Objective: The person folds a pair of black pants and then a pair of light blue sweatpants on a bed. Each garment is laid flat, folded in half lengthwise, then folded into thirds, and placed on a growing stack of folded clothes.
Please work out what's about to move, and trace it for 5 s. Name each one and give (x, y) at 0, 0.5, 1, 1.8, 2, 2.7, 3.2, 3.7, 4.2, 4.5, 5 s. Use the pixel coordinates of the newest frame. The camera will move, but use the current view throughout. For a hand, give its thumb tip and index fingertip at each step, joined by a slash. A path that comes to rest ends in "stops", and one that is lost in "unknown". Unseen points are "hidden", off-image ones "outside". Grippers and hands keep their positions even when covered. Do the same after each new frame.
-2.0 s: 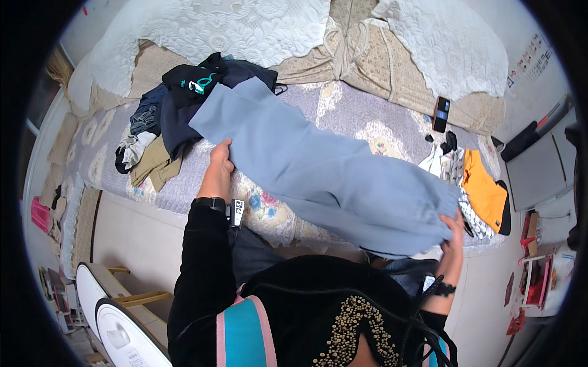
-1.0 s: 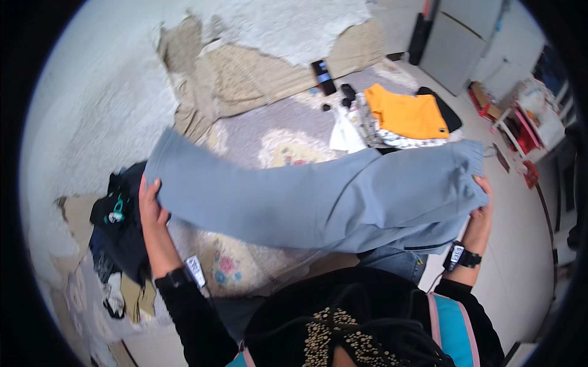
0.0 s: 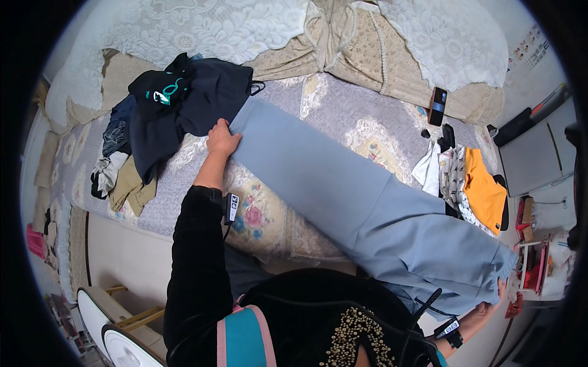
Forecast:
light blue sweatpants: (363, 204) (339, 211) (286, 191) (320, 196) (316, 194) (316, 189) (323, 215) (313, 220) (311, 218) (314, 217) (300, 226)
left hand: (237, 135)/(226, 125) (142, 100)/(136, 95) (153, 172)/(145, 160) (275, 221)/(281, 217) (278, 230)/(284, 226) (284, 236)/(288, 229) (269, 259)/(278, 258) (269, 273)/(275, 269) (275, 254)/(277, 244) (304, 168)/(298, 156) (270, 217)/(278, 203)
right hand: (490, 292)/(500, 280) (508, 262)/(514, 245) (425, 183)/(432, 169) (423, 212)/(430, 211) (417, 219)/(425, 217) (425, 208)/(424, 200) (423, 250)/(421, 247) (412, 238)/(411, 225) (410, 258)/(406, 240) (408, 255)/(402, 233) (407, 236)/(400, 217)

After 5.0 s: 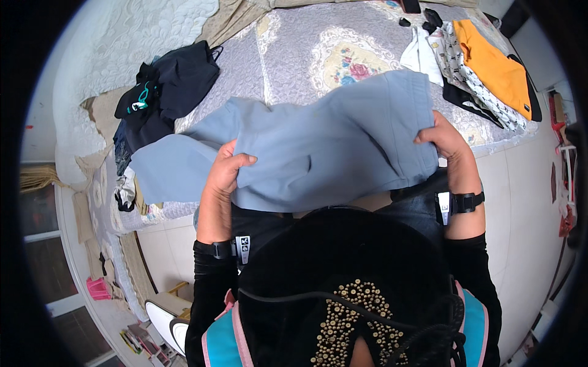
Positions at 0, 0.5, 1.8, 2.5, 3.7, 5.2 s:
light blue sweatpants: (285, 154) (291, 157) (311, 142) (271, 147) (242, 110) (270, 105)
left hand: (253, 156)/(260, 140) (236, 131)/(243, 127) (313, 163)/(324, 134) (319, 164)/(318, 152) (198, 168)/(200, 156) (123, 102)/(116, 93)

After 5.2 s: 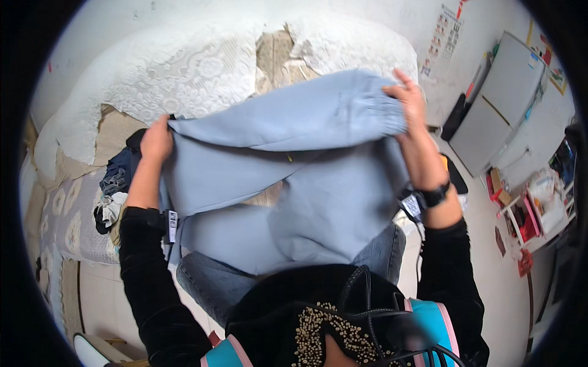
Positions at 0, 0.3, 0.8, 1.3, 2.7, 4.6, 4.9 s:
light blue sweatpants: (289, 174) (284, 214) (279, 217) (277, 199) (287, 207) (280, 204) (266, 205)
left hand: (169, 129)/(166, 118) (199, 206)/(195, 186) (175, 231)/(161, 215) (160, 224)/(158, 216) (131, 202)/(133, 204) (128, 273)/(123, 267) (157, 215)/(152, 209)
right hand: (386, 89)/(390, 74) (359, 165)/(365, 161) (358, 189)/(365, 167) (348, 137)/(347, 136) (369, 179)/(371, 180) (363, 192)/(371, 182) (360, 190)/(362, 171)

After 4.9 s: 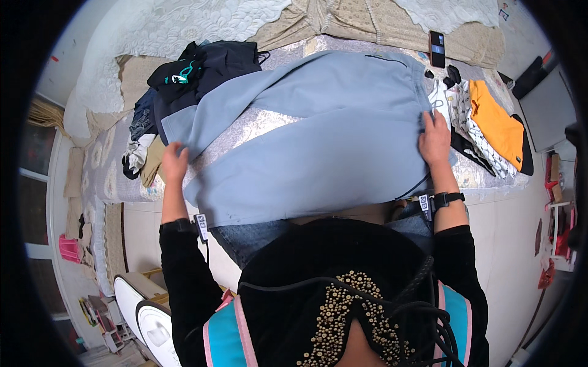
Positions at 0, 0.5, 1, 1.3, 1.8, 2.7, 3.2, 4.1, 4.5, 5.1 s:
light blue sweatpants: (303, 138) (325, 136) (328, 129) (327, 126) (329, 126) (329, 123) (322, 117) (327, 159) (305, 165) (312, 164)
left hand: (184, 152)/(179, 147) (263, 135)/(257, 128) (305, 97)/(284, 81) (289, 92)/(282, 78) (253, 94)/(256, 76) (218, 82)/(215, 65) (121, 129)/(123, 116) (171, 242)/(176, 238) (168, 242)/(168, 238) (219, 213)/(235, 210)
right hand: (420, 132)/(426, 109) (399, 140)/(405, 116) (390, 139)/(393, 117) (393, 128)/(397, 115) (416, 71)/(416, 57) (420, 62)/(420, 55) (453, 82)/(448, 76) (446, 144)/(446, 139) (430, 132)/(440, 127) (445, 113)/(443, 102)

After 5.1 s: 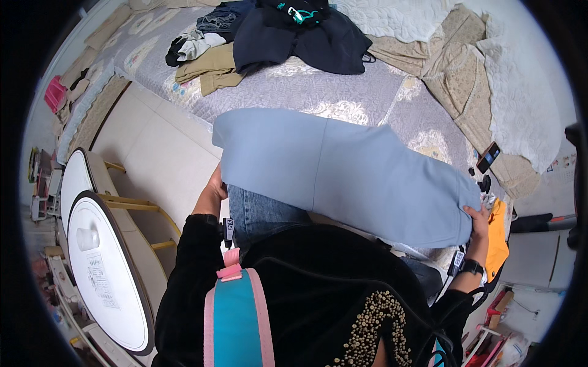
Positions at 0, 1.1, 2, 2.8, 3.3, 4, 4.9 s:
light blue sweatpants: (349, 174) (343, 175) (358, 184) (390, 148) (366, 164) (337, 152) (351, 138)
left hand: (226, 156)/(241, 164) (200, 121)/(192, 121) (222, 152)/(228, 155) (175, 35)/(171, 34) (232, 84)/(222, 70) (228, 83)/(206, 68) (217, 40)/(210, 27)
right hand: (467, 207)/(469, 198) (488, 229)/(487, 229) (479, 230)/(483, 233) (498, 223)/(497, 222) (462, 201)/(468, 198) (420, 139)/(422, 143) (416, 131)/(421, 121)

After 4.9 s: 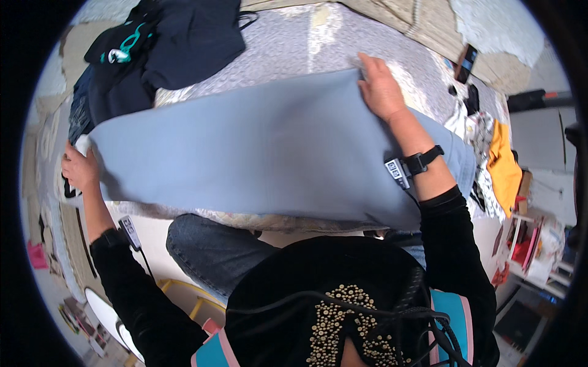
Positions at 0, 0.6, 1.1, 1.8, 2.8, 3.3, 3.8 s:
light blue sweatpants: (276, 149) (329, 148) (329, 143) (337, 145) (282, 124) (282, 124) (276, 121)
left hand: (87, 143)/(72, 139) (211, 124)/(206, 96) (311, 85)/(305, 62) (339, 74)/(340, 54) (290, 147)/(285, 114) (154, 147)/(133, 142) (126, 167)/(131, 160)
right hand: (360, 80)/(360, 63) (414, 151)/(424, 128) (449, 174)/(463, 167) (450, 166)/(471, 151) (417, 153)/(431, 133) (424, 149)/(436, 130) (426, 150)/(438, 132)

